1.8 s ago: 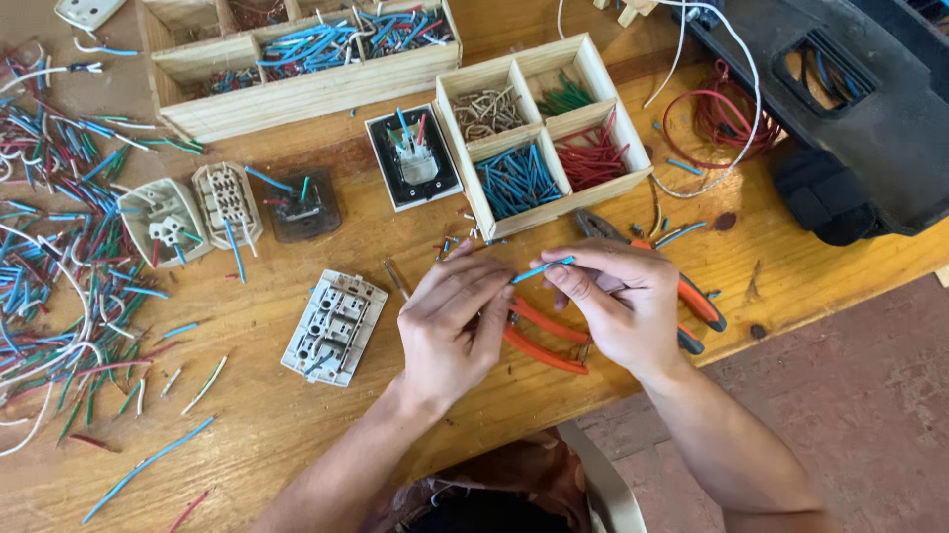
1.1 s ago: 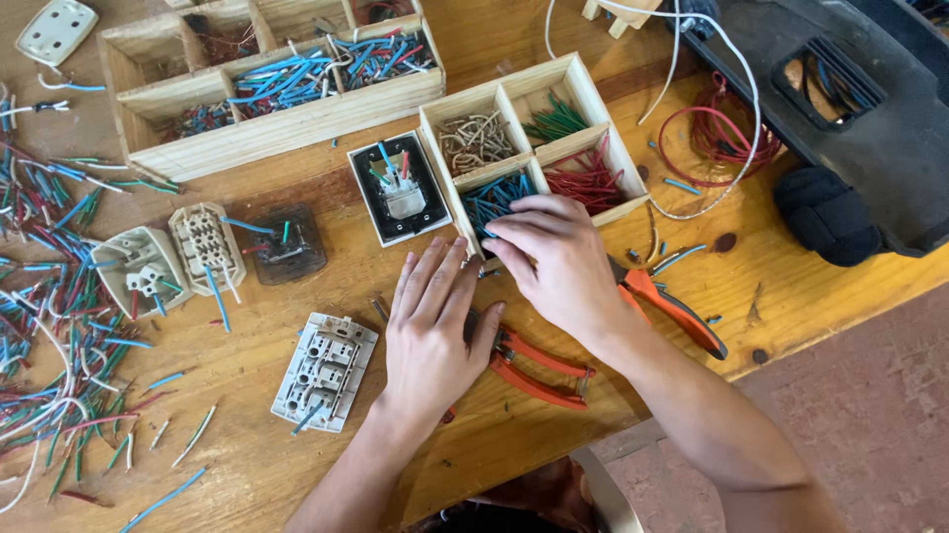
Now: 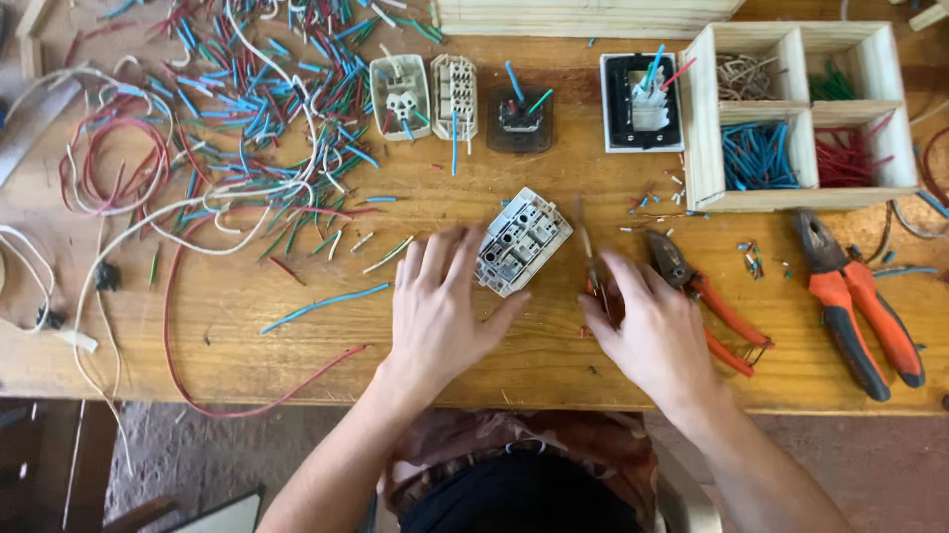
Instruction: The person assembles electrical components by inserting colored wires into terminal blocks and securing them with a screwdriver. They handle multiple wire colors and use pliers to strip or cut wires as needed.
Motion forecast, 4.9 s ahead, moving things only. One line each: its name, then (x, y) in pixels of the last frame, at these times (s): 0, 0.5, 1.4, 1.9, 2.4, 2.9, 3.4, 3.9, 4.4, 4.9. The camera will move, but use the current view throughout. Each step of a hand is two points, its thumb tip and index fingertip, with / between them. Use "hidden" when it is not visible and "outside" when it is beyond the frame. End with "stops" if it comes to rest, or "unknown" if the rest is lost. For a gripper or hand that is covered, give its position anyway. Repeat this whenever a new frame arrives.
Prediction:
white switch terminal block: (522, 241) (555, 183) (540, 182) (541, 187) (538, 182) (539, 184) (537, 182) (534, 180) stops
orange-handled screwdriver: (596, 281) (633, 288) (578, 277) (588, 281) (582, 271) (582, 279) (581, 277) stops
short blue wire: (491, 271) (512, 204) (501, 223) (507, 232) (507, 228) stops
left hand: (524, 293)/(482, 225) (546, 226)/(524, 163) (526, 223)/(508, 164) (526, 230)/(507, 174) (524, 223)/(504, 167) (527, 223)/(503, 170) (528, 219)/(502, 168) (521, 218)/(499, 166) stops
right hand: (585, 299)/(601, 252) (636, 306)/(621, 281) (582, 289)/(567, 267) (572, 284)/(569, 256) (575, 278)/(574, 257) (575, 281)/(580, 261) (573, 278)/(576, 268) (588, 270)/(572, 269) (598, 264)/(580, 253) (573, 272)/(587, 242)

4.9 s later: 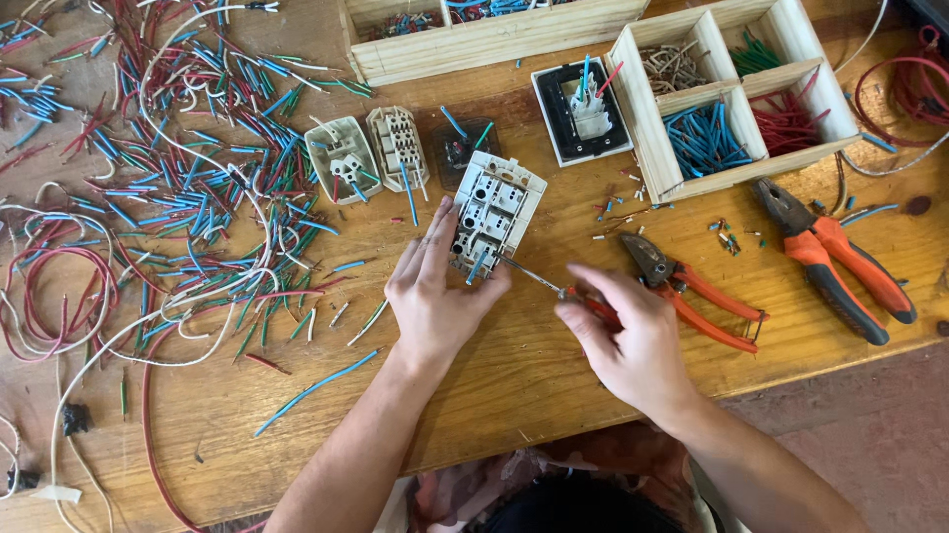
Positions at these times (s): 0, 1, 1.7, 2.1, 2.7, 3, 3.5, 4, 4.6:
white switch terminal block: (494, 212) (494, 212) (496, 211) (496, 214) (507, 218) (520, 225) (517, 239) stops
orange-handled screwdriver: (568, 296) (571, 295) (572, 294) (568, 294) (552, 265) (553, 270) (554, 278) stops
short blue wire: (477, 265) (480, 265) (480, 266) (482, 269) (498, 280) (514, 299) (587, 279) (595, 309) (637, 331)
left hand: (492, 254)/(456, 211) (494, 253)/(456, 211) (493, 254)/(457, 210) (494, 256)/(458, 212) (505, 257)/(472, 217) (512, 269)/(489, 226) (519, 275)/(485, 228) (572, 327)/(576, 311) (593, 347)/(604, 326)
right hand: (561, 300)/(566, 266) (561, 297)/(559, 273) (569, 296)/(558, 275) (572, 300)/(560, 290) (546, 295)/(548, 267) (513, 289)/(499, 288) (579, 290)/(571, 273) (585, 322)/(574, 308) (627, 334)/(619, 319)

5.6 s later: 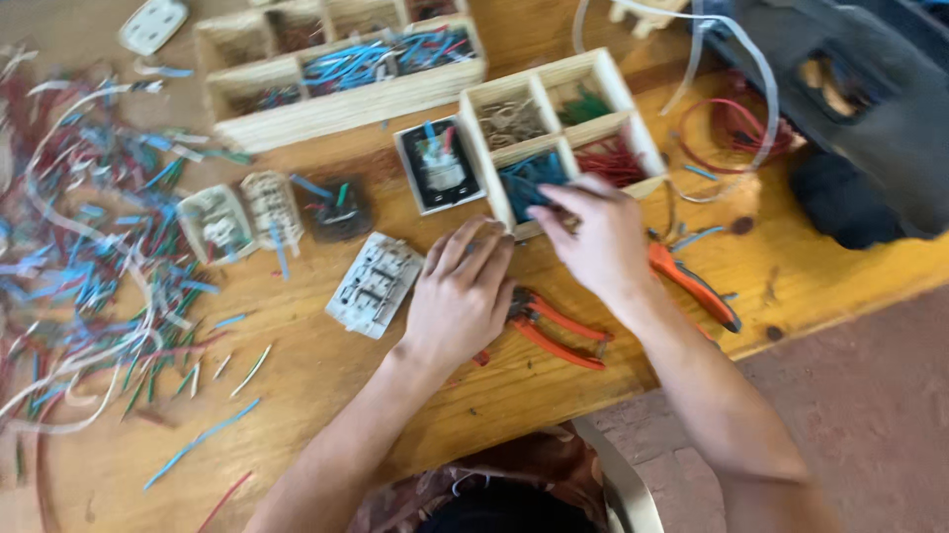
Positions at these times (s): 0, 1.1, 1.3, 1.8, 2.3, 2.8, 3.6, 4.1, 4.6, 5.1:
white switch terminal block: (375, 284) (349, 273) (358, 283) (351, 289) (353, 288) (354, 287) (364, 289) (353, 284) stops
orange-handled screwdriver: (479, 355) (454, 324) (423, 342) (435, 325) (432, 323) (416, 320) (417, 317) (414, 309) (413, 302) (403, 304)
left hand: (513, 279)/(511, 238) (367, 304)/(320, 259) (376, 313)/(333, 255) (371, 307)/(333, 249) (371, 305)/(332, 249) (371, 303)/(332, 248) (380, 310)/(345, 256) (371, 304)/(335, 248) stops
right hand: (537, 207)/(537, 190) (463, 338)/(442, 318) (424, 349)/(406, 334) (440, 325)/(421, 324) (437, 319)/(413, 323) (408, 327)/(395, 318) (407, 325)/(410, 308) (398, 313)/(398, 289) (407, 310)/(406, 294) (408, 307)/(397, 300)

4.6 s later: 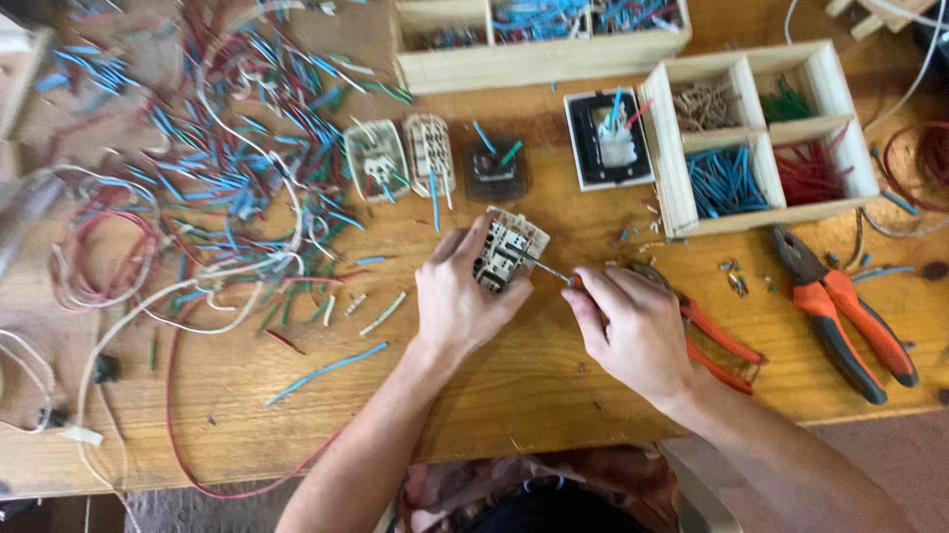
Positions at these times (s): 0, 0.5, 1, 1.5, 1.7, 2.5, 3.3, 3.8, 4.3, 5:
white switch terminal block: (507, 250) (508, 251) (513, 250) (507, 231) (513, 234) (512, 235) (516, 241) (506, 233) stops
orange-handled screwdriver: (574, 281) (575, 282) (574, 303) (578, 292) (576, 293) (576, 298) (573, 301) (567, 287) stops
left hand: (522, 275)/(496, 214) (524, 272)/(499, 216) (521, 275)/(502, 206) (522, 276)/(485, 185) (523, 276)/(492, 188) (524, 272)/(492, 198) (525, 277)/(500, 205) (519, 269)/(487, 200) stops
right hand: (570, 288)/(570, 272) (582, 286)/(572, 277) (572, 290)/(556, 318) (582, 307)/(567, 294) (582, 304)/(560, 301) (579, 290)/(569, 327) (568, 309)/(564, 285) (573, 283)/(569, 285) (552, 299)/(566, 264) (581, 285)/(565, 287)

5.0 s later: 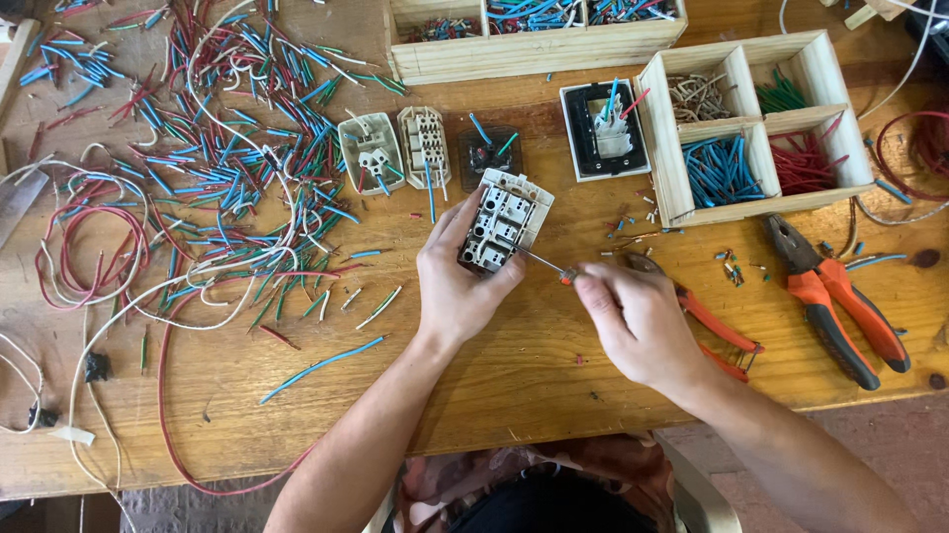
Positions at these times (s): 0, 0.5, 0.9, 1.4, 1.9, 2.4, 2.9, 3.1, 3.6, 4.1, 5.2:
white switch terminal block: (504, 222) (510, 226) (507, 224) (505, 224) (507, 225) (504, 224) (502, 221) (503, 221) (503, 221) (495, 221) (519, 261)
orange-handled screwdriver: (569, 277) (570, 284) (573, 275) (574, 275) (574, 274) (572, 279) (568, 277) (568, 275) (569, 277) (571, 283) (606, 320)
left hand: (517, 258)/(482, 189) (522, 262)/(492, 193) (521, 259)/(488, 191) (523, 259)/(487, 189) (525, 259)/(485, 191) (522, 260)/(485, 191) (518, 259)/(480, 187) (517, 258)/(480, 186) (520, 259)/(478, 188) (513, 250)/(469, 185) (524, 299)/(521, 234)
right hand: (583, 274)/(567, 278) (570, 288)/(563, 295) (566, 284)/(558, 263) (570, 281)/(572, 263) (571, 277)/(580, 267) (570, 280)/(583, 270) (564, 282)/(581, 268) (567, 272)/(573, 267) (567, 280)/(572, 266) (568, 286)/(569, 270) (572, 270)/(565, 264)

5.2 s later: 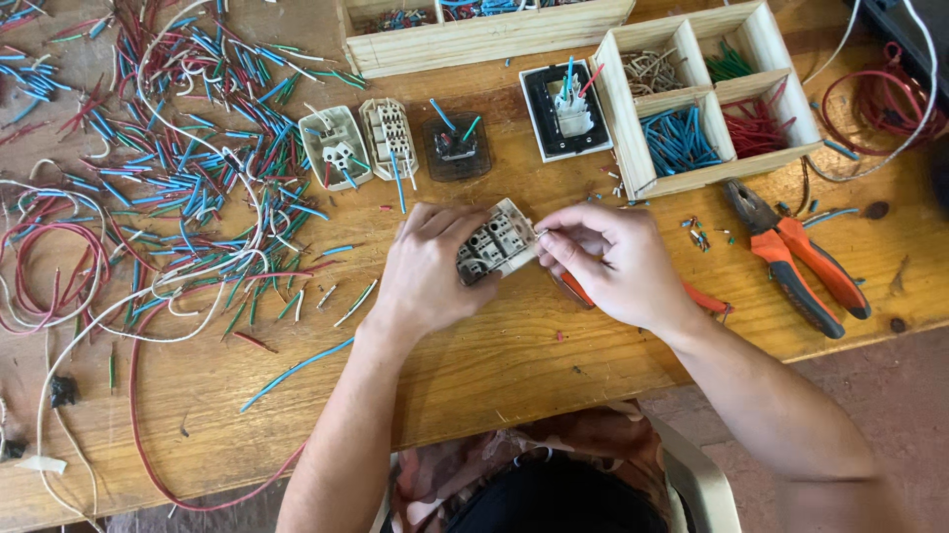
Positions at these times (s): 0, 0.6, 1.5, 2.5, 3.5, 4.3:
short bent white wire: (537, 237) (536, 272) (545, 295) (559, 292) (708, 83) hidden
left hand: (501, 278)/(492, 215) (525, 278)/(533, 273) (522, 299)/(529, 304) (535, 304)/(536, 306) (702, 238)/(685, 173) (685, 228)/(670, 197)
right hand: (544, 242)/(537, 237) (545, 268)/(540, 270) (558, 313)/(538, 300) (574, 317)/(557, 314) (728, 97)/(718, 96) (639, 130)/(641, 132)

